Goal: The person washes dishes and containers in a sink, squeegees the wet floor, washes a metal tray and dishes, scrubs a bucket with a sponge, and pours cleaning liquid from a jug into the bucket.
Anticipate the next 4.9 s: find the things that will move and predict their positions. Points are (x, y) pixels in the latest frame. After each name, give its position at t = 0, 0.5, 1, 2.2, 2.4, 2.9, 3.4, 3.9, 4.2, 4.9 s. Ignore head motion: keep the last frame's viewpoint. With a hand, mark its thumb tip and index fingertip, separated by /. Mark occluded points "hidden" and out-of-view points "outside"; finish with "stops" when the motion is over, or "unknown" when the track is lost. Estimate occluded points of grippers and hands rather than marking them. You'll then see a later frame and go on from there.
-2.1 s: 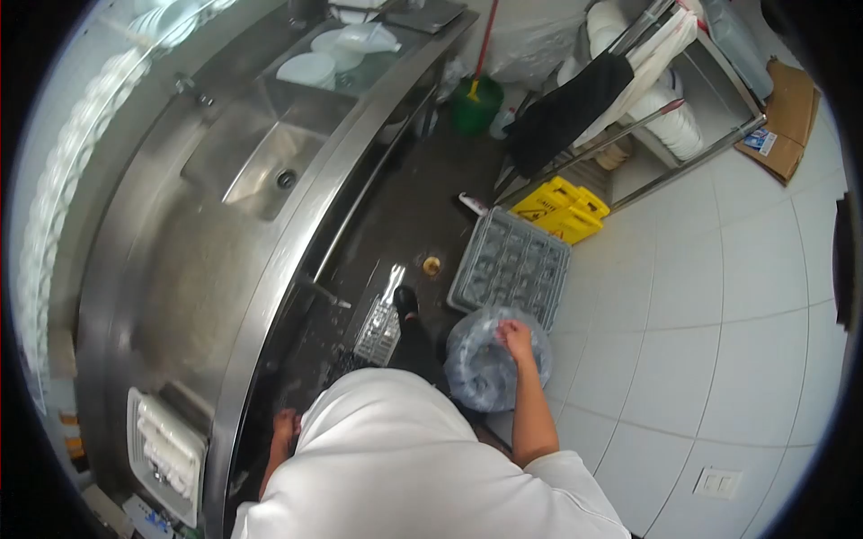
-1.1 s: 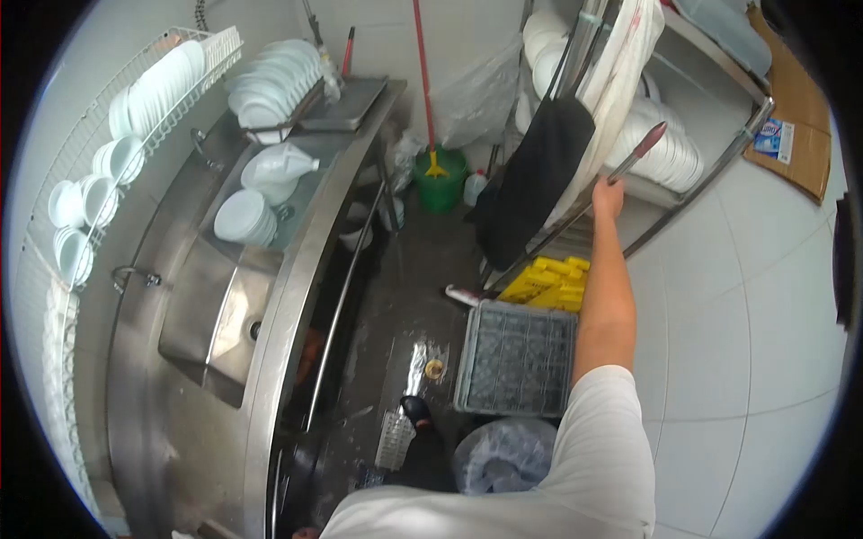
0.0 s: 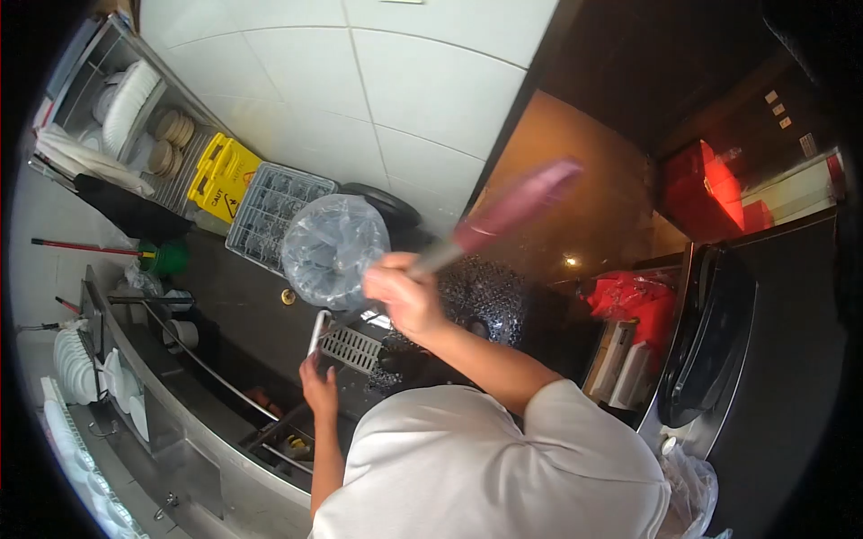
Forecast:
long-handled floor squeegee with maroon grip: (425, 265) (636, 318) (624, 261) (599, 303) (618, 318) (635, 290) (675, 289) (619, 312) (679, 313) (635, 284)
left hand: (331, 370)/(313, 353) (605, 313)/(603, 301) (609, 246)/(607, 239) (580, 279)/(576, 281) (603, 298)/(600, 296) (624, 277)/(620, 278) (664, 261)/(655, 262) (610, 284)/(599, 285) (665, 284)/(659, 283) (655, 263)/(644, 264)
right hand: (373, 273)/(390, 294) (710, 307)/(706, 320) (698, 256)/(695, 267) (709, 264)/(708, 276) (746, 291)/(742, 305) (725, 262)/(720, 277) (790, 274)/(786, 291) (735, 273)/(734, 286) (790, 282)/(786, 297) (684, 249)/(684, 265)

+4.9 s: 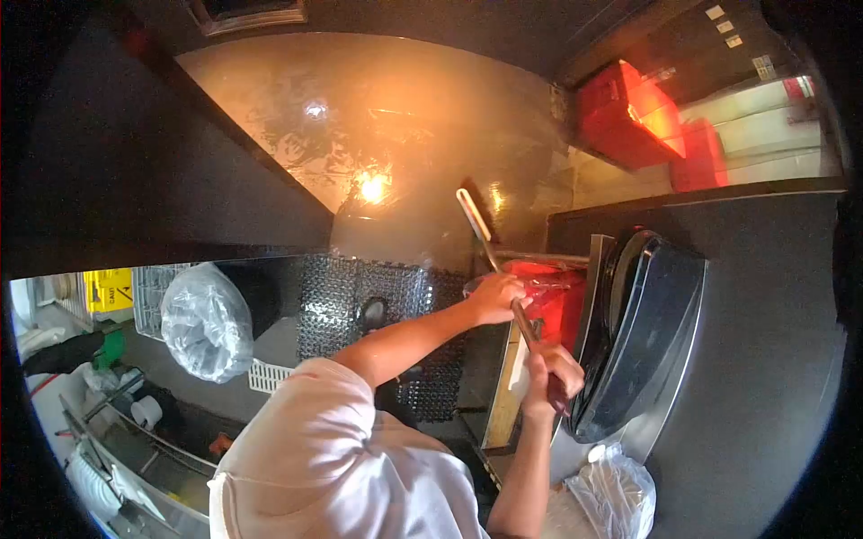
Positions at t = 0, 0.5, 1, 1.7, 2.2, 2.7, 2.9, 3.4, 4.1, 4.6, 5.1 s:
long-handled floor squeegee with maroon grip: (515, 307) (485, 358) (424, 389) (301, 451) (273, 534) outside outside (436, 529) outside outside outside
left hand: (528, 301)/(512, 302) (565, 397)/(548, 389) (430, 351)/(433, 344) (317, 393)/(317, 390) (262, 502)/(272, 500) (376, 514)/(385, 511) (401, 533)/(414, 530) (438, 508)/(445, 506) (442, 520)/(445, 516) (420, 534)/(427, 530) (408, 531)/(410, 529)
right hand: (535, 352)/(537, 369) (708, 477)/(690, 487) (518, 470)/(532, 467) (296, 536)/(315, 537) unknown

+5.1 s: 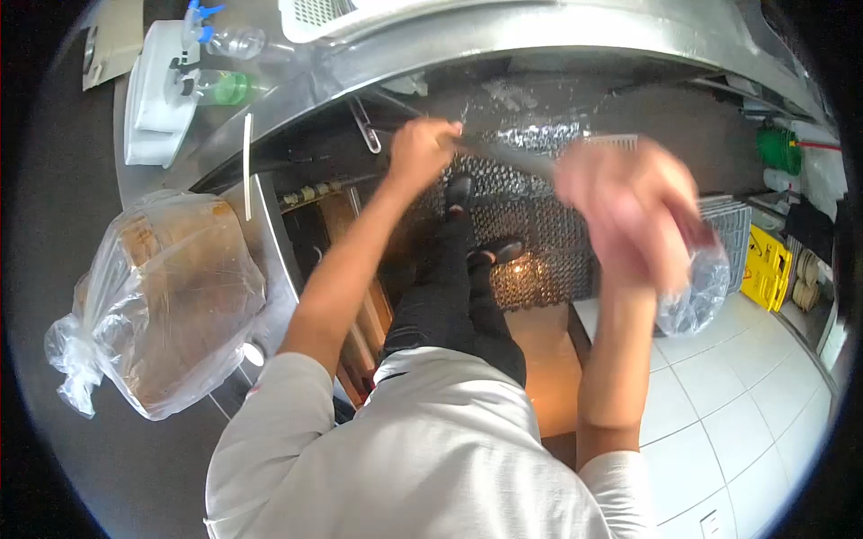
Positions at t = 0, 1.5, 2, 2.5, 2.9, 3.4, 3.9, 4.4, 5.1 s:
long-handled floor squeegee with maroon grip: (506, 155) (479, 314) (594, 405) (650, 283) (550, 142) (711, 261) (547, 143) (570, 204) (689, 329)
left hand: (458, 135)/(453, 138) (450, 265)/(445, 278) (563, 309)/(541, 317) (596, 211)/(590, 209) (496, 118)/(495, 119) (659, 217)/(639, 212) (512, 108)/(504, 100) (544, 173)/(534, 162) (656, 279)/(641, 262)
right hand: (622, 214)/(631, 222) (595, 405)/(603, 399) outside (719, 413)/(710, 416) (644, 179)/(638, 186) (788, 421)/(772, 428) (620, 214)/(612, 212) (615, 301)/(604, 299) (713, 476)/(696, 475)

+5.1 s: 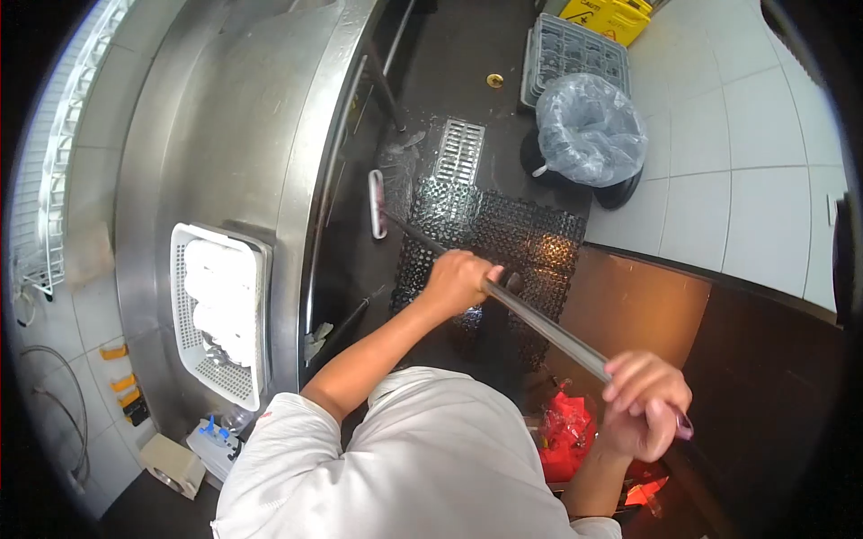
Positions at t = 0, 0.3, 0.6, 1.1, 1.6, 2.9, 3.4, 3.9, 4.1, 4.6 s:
long-handled floor squeegee with maroon grip: (512, 303) (502, 265) (531, 272) (514, 273) (378, 309) (512, 292) (579, 196) (562, 31) (540, 74) outside
left hand: (497, 268)/(477, 277) (491, 245)/(477, 249) (518, 240)/(500, 246) (521, 242)/(506, 249) (379, 281)/(375, 297) (496, 252)/(473, 259) (545, 199)/(533, 201) (556, 49)/(546, 51) (542, 83)/(530, 87) (516, 5)/(506, 17)
right hand: (649, 390)/(631, 400) (599, 323)/(585, 334) (693, 374)/(674, 385) (675, 422)/(657, 431) (397, 349)/(431, 342) (656, 424)/(645, 426) (717, 226)/(710, 247) (631, 23)/(638, 39) (580, 71)/(592, 87) outside

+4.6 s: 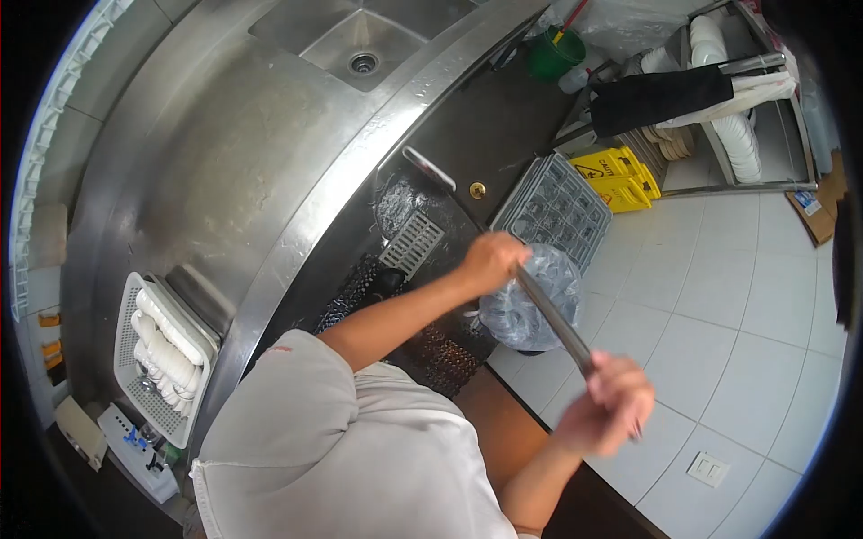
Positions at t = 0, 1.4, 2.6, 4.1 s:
long-handled floor squeegee with maroon grip: (529, 286) (511, 518) (598, 489) (744, 160)
left hand: (527, 258)/(511, 263) (528, 404)/(509, 399) (545, 412)/(527, 408) (454, 130)/(449, 114)
right hand: (627, 390)/(603, 403) (597, 534)/(588, 533) (638, 515)/(619, 518) (773, 166)/(767, 171)

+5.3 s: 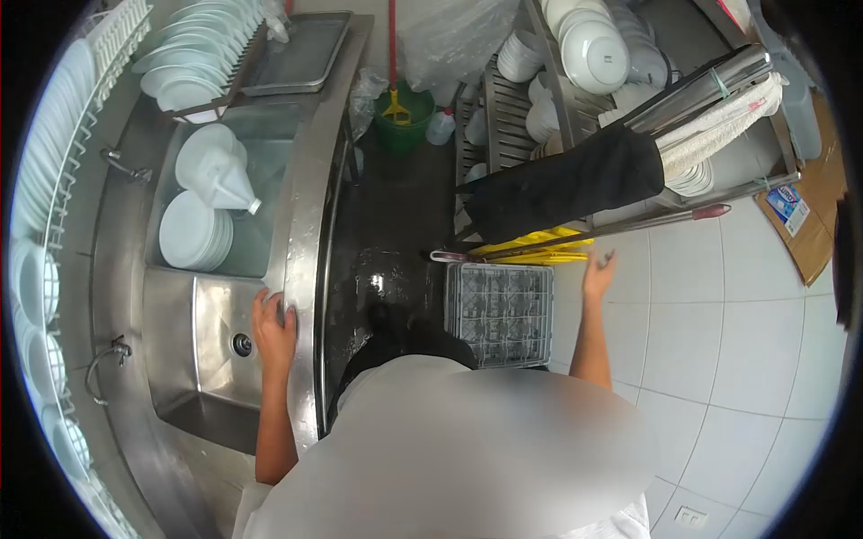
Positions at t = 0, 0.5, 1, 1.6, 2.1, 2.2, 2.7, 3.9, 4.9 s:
left hand: (289, 312)/(279, 297) (303, 299)/(288, 278) (347, 415)/(344, 412) (394, 434)/(391, 427) (407, 412)/(403, 402) (408, 405)/(404, 396) (357, 368)/(357, 369) (204, 123)/(207, 127) (168, 141)/(167, 142)
right hand: (593, 246)/(614, 250) (505, 364)/(504, 361) (489, 357)/(485, 357) (484, 304)/(480, 305) (454, 264)/(452, 265) (446, 254)/(444, 255) (431, 195)/(429, 197) (319, 20)/(315, 20) (319, 18)/(318, 13)

